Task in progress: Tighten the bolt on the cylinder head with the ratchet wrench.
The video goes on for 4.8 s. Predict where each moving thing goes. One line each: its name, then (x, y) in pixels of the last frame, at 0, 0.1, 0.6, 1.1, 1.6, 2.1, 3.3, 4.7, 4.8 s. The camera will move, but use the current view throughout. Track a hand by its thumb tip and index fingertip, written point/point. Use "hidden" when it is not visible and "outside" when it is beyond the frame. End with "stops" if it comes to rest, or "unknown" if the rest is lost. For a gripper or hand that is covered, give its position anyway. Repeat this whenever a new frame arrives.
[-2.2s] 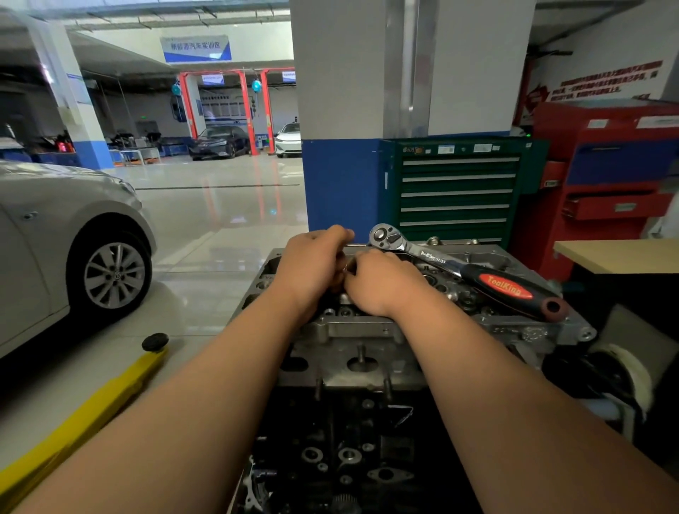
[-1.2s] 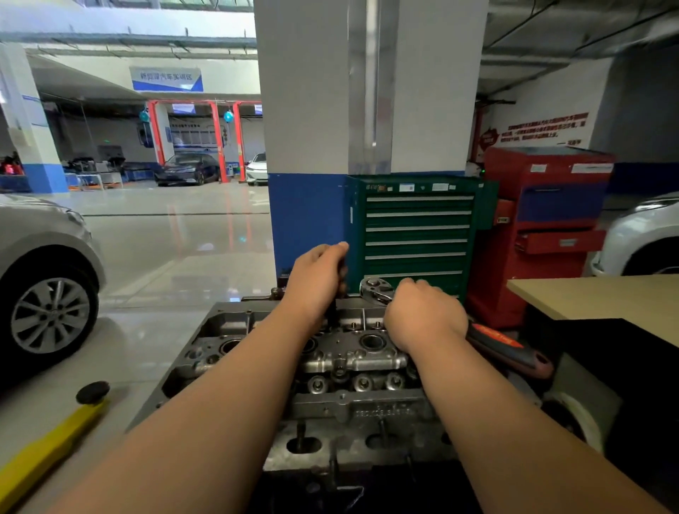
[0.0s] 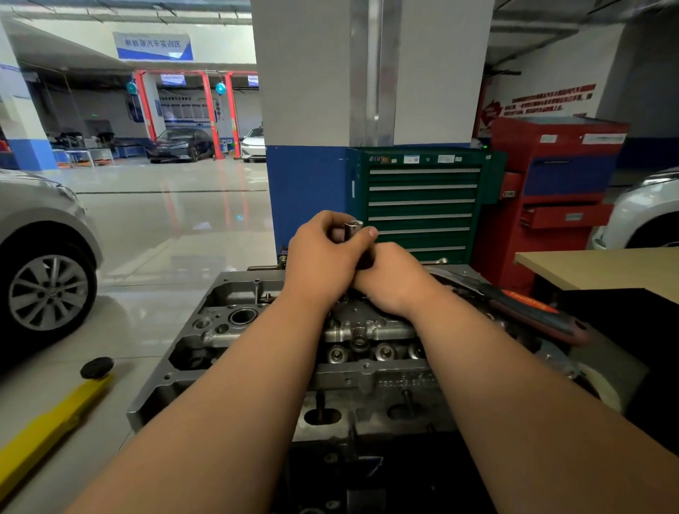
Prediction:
left hand: (371, 225)/(359, 225) (363, 223)/(359, 215) (357, 220)/(359, 228) (367, 222)/(355, 220) (372, 226)/(354, 216) (376, 230)/(356, 232) (358, 225)/(359, 231) (372, 227)/(351, 228) (366, 225)/(351, 233)
right hand: (350, 273)/(347, 278) (349, 273)/(346, 277) (349, 274)/(343, 275) (350, 272)/(347, 275) (353, 270)/(352, 274) (355, 266)/(345, 266) (350, 272)/(343, 277) (348, 271)/(342, 268) (345, 270)/(333, 258)

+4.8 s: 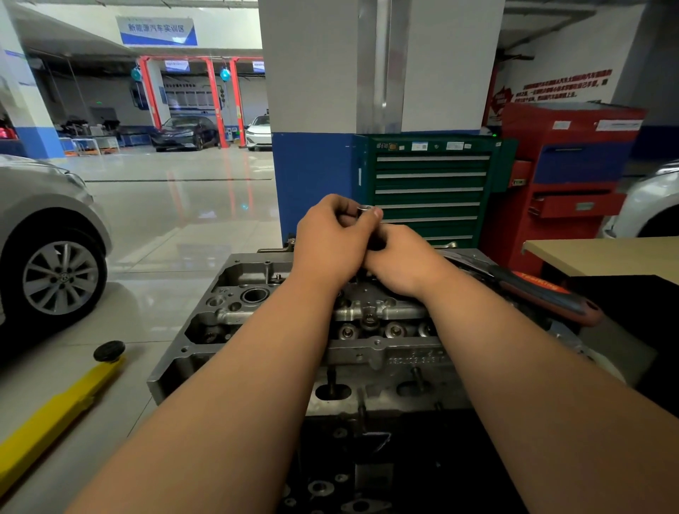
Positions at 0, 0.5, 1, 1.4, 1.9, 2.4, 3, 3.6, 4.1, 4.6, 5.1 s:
right hand: (355, 252)/(343, 241) (360, 251)/(350, 253) (361, 250)/(353, 256) (362, 249)/(354, 247) (364, 250)/(356, 252) (359, 250)/(356, 255) (362, 251)/(351, 249) (359, 250)/(350, 251) (358, 252)/(349, 252) (358, 251)/(356, 260) (363, 254)/(362, 259)

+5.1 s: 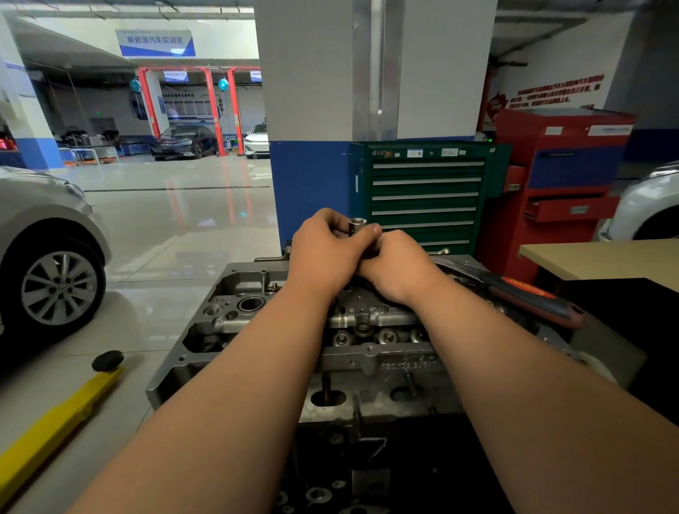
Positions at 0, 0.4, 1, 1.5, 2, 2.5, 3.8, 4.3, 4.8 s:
long chrome socket bit: (358, 228) (356, 226) (361, 227) (375, 251) (376, 254) (351, 242) (352, 249) stops
left hand: (376, 224)/(352, 231) (367, 218)/(364, 220) (373, 223)/(363, 226) (381, 216)/(376, 233) (386, 230)/(378, 243) (365, 257)/(340, 265) (371, 263)/(353, 268) stops
right hand: (356, 261)/(356, 267) (357, 264)/(360, 273) (368, 250)/(356, 256) (384, 249)/(375, 257) (384, 249)/(374, 253) (358, 215)/(353, 212) (332, 224)/(365, 235) (344, 231)/(367, 233) (339, 222)/(373, 231)

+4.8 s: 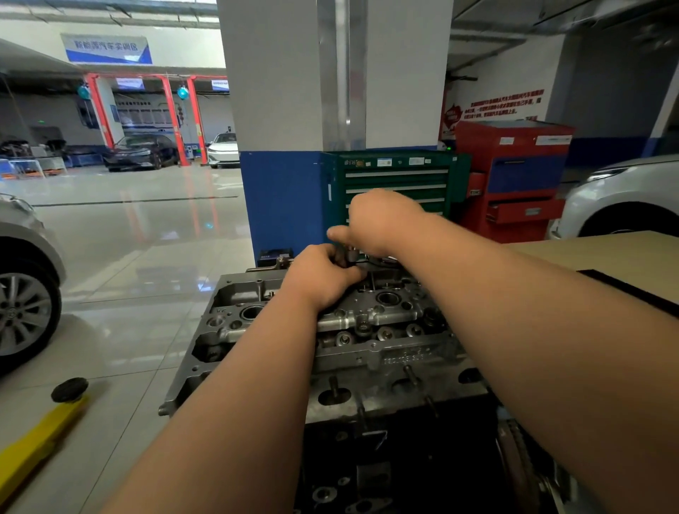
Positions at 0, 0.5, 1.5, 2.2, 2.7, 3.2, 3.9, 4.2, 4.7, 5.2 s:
long chrome socket bit: (349, 255) (343, 257) hidden (340, 256) (342, 257) (345, 244) (352, 243) stops
right hand: (332, 230)/(364, 238) (323, 229)/(355, 237) (333, 222)/(344, 229) (333, 232)/(354, 236) (325, 235)/(360, 241) (334, 253)/(347, 252) (330, 251)/(360, 256) (337, 249)/(336, 245) (333, 246)/(355, 249) (330, 243)/(344, 246)

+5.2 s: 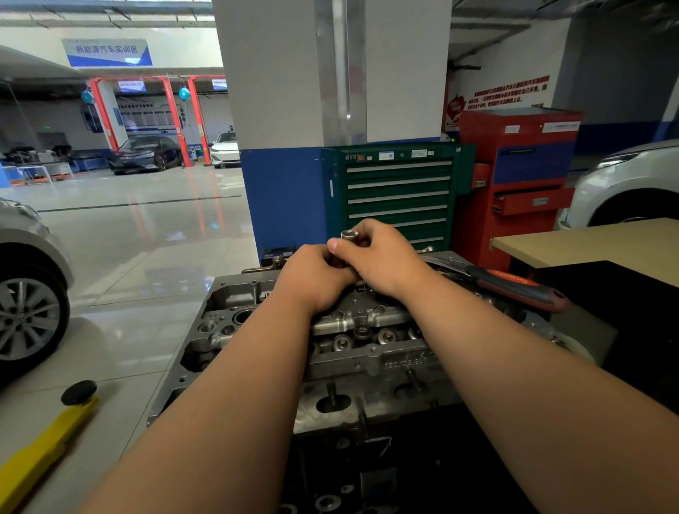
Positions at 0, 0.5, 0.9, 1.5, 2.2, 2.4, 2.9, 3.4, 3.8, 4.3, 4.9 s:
long chrome socket bit: (349, 238) (346, 250) (346, 249) (347, 239) (347, 240) (346, 242) (361, 252) (357, 283) (357, 263) (368, 265) (358, 267)
left hand: (357, 269)/(351, 272) (357, 270)/(339, 279) (357, 271)/(339, 280) (356, 272)/(350, 278) (359, 272)/(353, 273) (359, 272)/(345, 280) (375, 258)/(353, 269) (371, 280)/(346, 299) (380, 298)/(363, 299) (380, 307)/(372, 290) (372, 309)/(363, 310)
right hand: (326, 241)/(341, 243) (334, 237)/(335, 238) (333, 241)/(330, 231) (330, 241)/(335, 240) (328, 239)/(343, 250) (335, 242)/(332, 241) (353, 209)/(346, 224) (330, 233)/(340, 255) (341, 269)/(351, 261) (337, 281)/(350, 278) (347, 276)/(338, 271)

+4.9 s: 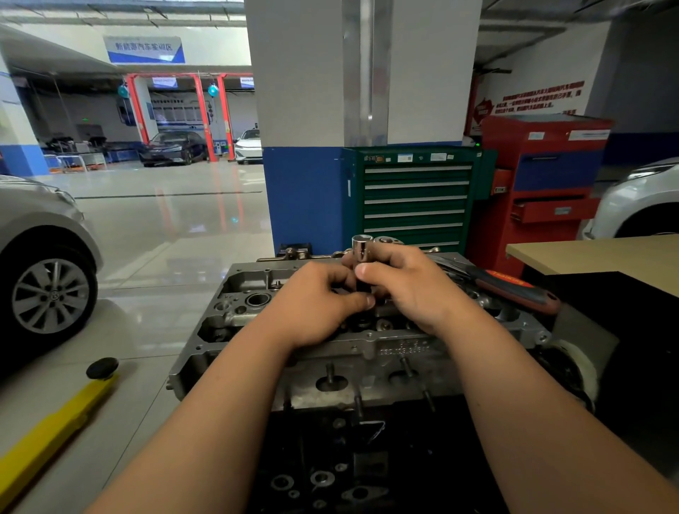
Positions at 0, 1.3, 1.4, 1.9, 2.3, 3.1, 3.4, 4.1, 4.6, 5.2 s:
left hand: (372, 299)/(364, 299) (374, 292)/(364, 298) (371, 291)/(366, 296) (373, 291)/(372, 295) (376, 293)/(355, 300) (380, 297)/(381, 292) (374, 294)/(354, 301) (379, 294)/(379, 288) (381, 298)/(354, 303) (367, 289)/(363, 274)
right hand: (351, 267)/(342, 262) (347, 264)/(346, 264) (351, 264)/(344, 264) (352, 265)/(345, 264) (350, 263)/(342, 264) (343, 263)/(360, 267) (351, 265)/(345, 265) (345, 264)/(357, 266) (353, 209)/(339, 219) (359, 199)/(344, 227)

